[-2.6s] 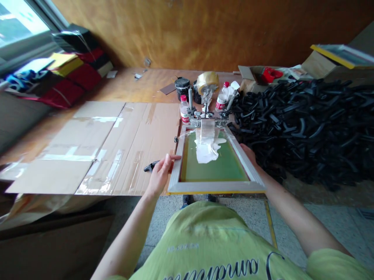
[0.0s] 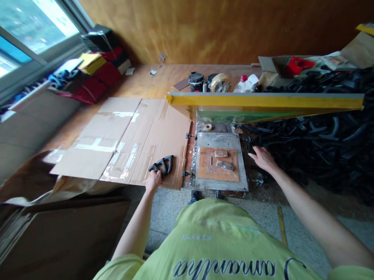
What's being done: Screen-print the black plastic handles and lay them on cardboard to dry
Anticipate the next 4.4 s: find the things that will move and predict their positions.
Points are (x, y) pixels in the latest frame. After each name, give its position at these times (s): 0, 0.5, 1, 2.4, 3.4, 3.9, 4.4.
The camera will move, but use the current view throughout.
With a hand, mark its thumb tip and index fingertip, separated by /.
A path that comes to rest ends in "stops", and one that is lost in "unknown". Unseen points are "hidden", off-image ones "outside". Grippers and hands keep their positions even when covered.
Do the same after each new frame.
yellow-edged printing screen frame: (251, 108) (251, 108) (224, 159) (226, 156) (251, 105) (251, 105) (226, 157)
black plastic handle: (192, 164) (159, 168) stops
black plastic handle: (251, 147) (216, 159) hidden hidden (146, 177) (154, 173) (154, 173)
black plastic handle: hidden hidden hidden hidden (259, 158) (221, 161) hidden
right hand: (250, 156)/(249, 152) (217, 159)/(213, 158) (248, 144)/(242, 138) (245, 119)/(247, 113) (259, 171)/(256, 168) (229, 160)/(222, 155) (249, 148)/(244, 147)

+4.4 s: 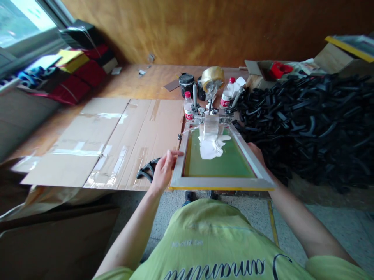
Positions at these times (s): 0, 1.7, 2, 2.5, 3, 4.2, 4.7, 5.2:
yellow-edged printing screen frame: (217, 156) (229, 127) (233, 106) stops
black plastic handle: (159, 161) (159, 161) (159, 161) (159, 161) (159, 161) (141, 108) (147, 100) (152, 102)
black plastic handle: (154, 164) (154, 164) (154, 164) (154, 164) (154, 164) (134, 106) (142, 98) (147, 102)
black plastic handle: (148, 168) (148, 168) (148, 168) (148, 168) (148, 168) (127, 105) (136, 97) (142, 102)
black plastic handle: (143, 174) (143, 174) (143, 174) (143, 174) (143, 174) (121, 105) (131, 97) (136, 103)
black plastic handle: hidden (213, 159) (211, 157) (136, 181) (138, 179) (125, 112) (129, 102) (131, 103)
black plastic handle: hidden hidden hidden (251, 155) (233, 154) hidden (213, 163) (209, 159)
left hand: (171, 151)/(182, 152) (165, 118)/(181, 120) (196, 148)/(200, 151) (148, 176)/(151, 179) (147, 176)/(142, 180) (148, 117)/(145, 114) (149, 107)/(145, 102) (153, 126)/(149, 126)
right hand: (239, 147)/(235, 146) (224, 149)/(228, 149) (214, 159)/(216, 159) (252, 166)/(248, 164) (239, 158)/(235, 154) unknown

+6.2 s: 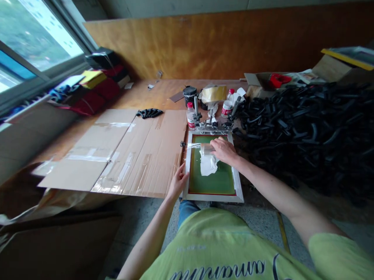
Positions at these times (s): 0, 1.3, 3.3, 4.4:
yellow-edged printing screen frame: (212, 166) (221, 141) (214, 165) (210, 164)
ink squeegee: (209, 149) (210, 125) (210, 125) (208, 157)
left hand: (190, 172)/(185, 164) (169, 133)/(180, 135) (182, 163)/(186, 161) (188, 173)/(187, 169)
right hand: (210, 153)/(210, 147) (232, 143)/(234, 145) unknown

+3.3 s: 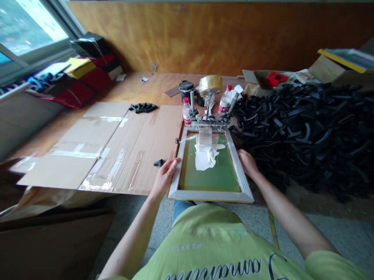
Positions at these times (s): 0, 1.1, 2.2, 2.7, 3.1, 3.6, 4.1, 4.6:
yellow-edged printing screen frame: (209, 163) (205, 162) (215, 144) (223, 112) (223, 112) (223, 112) (208, 162) (205, 162)
ink squeegee: (205, 138) (205, 154) (207, 122) (207, 122) (207, 122) (207, 122) (207, 122) (207, 169)
black plastic handle: hidden hidden (210, 165) (193, 170) (177, 170) (155, 170) stops
black plastic handle: hidden hidden hidden hidden (244, 164) (205, 163) hidden hidden
left hand: (177, 160)/(181, 159) (183, 170)/(182, 166) (163, 132)/(177, 134) (198, 167)/(203, 173) unknown

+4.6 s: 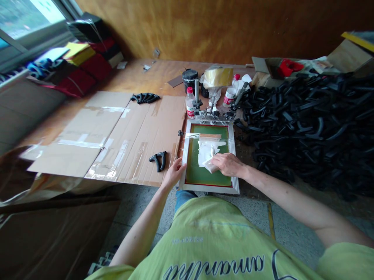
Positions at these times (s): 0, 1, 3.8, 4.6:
yellow-edged printing screen frame: (209, 156) (229, 116) (209, 156) (225, 128)
ink squeegee: (210, 163) (213, 99) (210, 156) (213, 108)
left hand: (186, 164)/(184, 158) (160, 109)/(179, 112) (185, 164)/(183, 158) (163, 117)/(177, 118)
right hand: (216, 163)/(213, 164) (220, 152)/(225, 152) (214, 158)/(212, 160) (229, 142)/(232, 142)

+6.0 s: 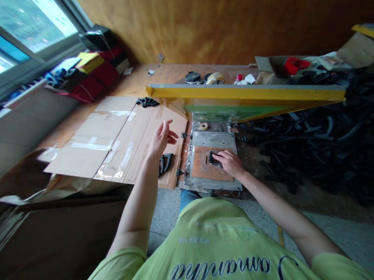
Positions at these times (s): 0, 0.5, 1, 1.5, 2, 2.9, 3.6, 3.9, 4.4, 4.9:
yellow-edged printing screen frame: (240, 101) (215, 158) (212, 157) (212, 157) (218, 146) (239, 102) stops
ink squeegee: (214, 109) (214, 109) (211, 152) (212, 166) (218, 111) stops
black plastic handle: (169, 160) (169, 160) (169, 160) (169, 160) (169, 160) (169, 160) (169, 160) (166, 160) (148, 123) (149, 108)
black plastic handle: (163, 163) (163, 163) (163, 163) (163, 163) (163, 163) (163, 163) (163, 163) (160, 161) (143, 123) (144, 106)
black plastic handle: (154, 166) (154, 166) (154, 166) (154, 166) (154, 166) (154, 166) (154, 166) (149, 162) (130, 118) (133, 101)
black plastic handle: (146, 172) (148, 170) (148, 170) (148, 170) (148, 170) (148, 170) (148, 170) (142, 167) (124, 120) (128, 102)
black plastic handle: (214, 157) hidden hidden hidden hidden (142, 175) (141, 173) (142, 175) (130, 130) (133, 111)
black plastic handle: hidden hidden hidden hidden hidden (264, 151) (213, 158) (210, 159) (212, 159) (213, 160)
left hand: (165, 124)/(172, 128) (180, 153)/(185, 152) (188, 163)/(187, 158) (187, 163)/(187, 160) unknown
right hand: (219, 159)/(212, 156) (244, 141)/(240, 140) (214, 156)/(212, 157) (215, 165)/(210, 165) (243, 124)/(243, 123) (259, 163)/(258, 158) (220, 159)/(215, 158) (218, 161)/(212, 159) (220, 164)/(214, 159) (217, 163)/(215, 159)

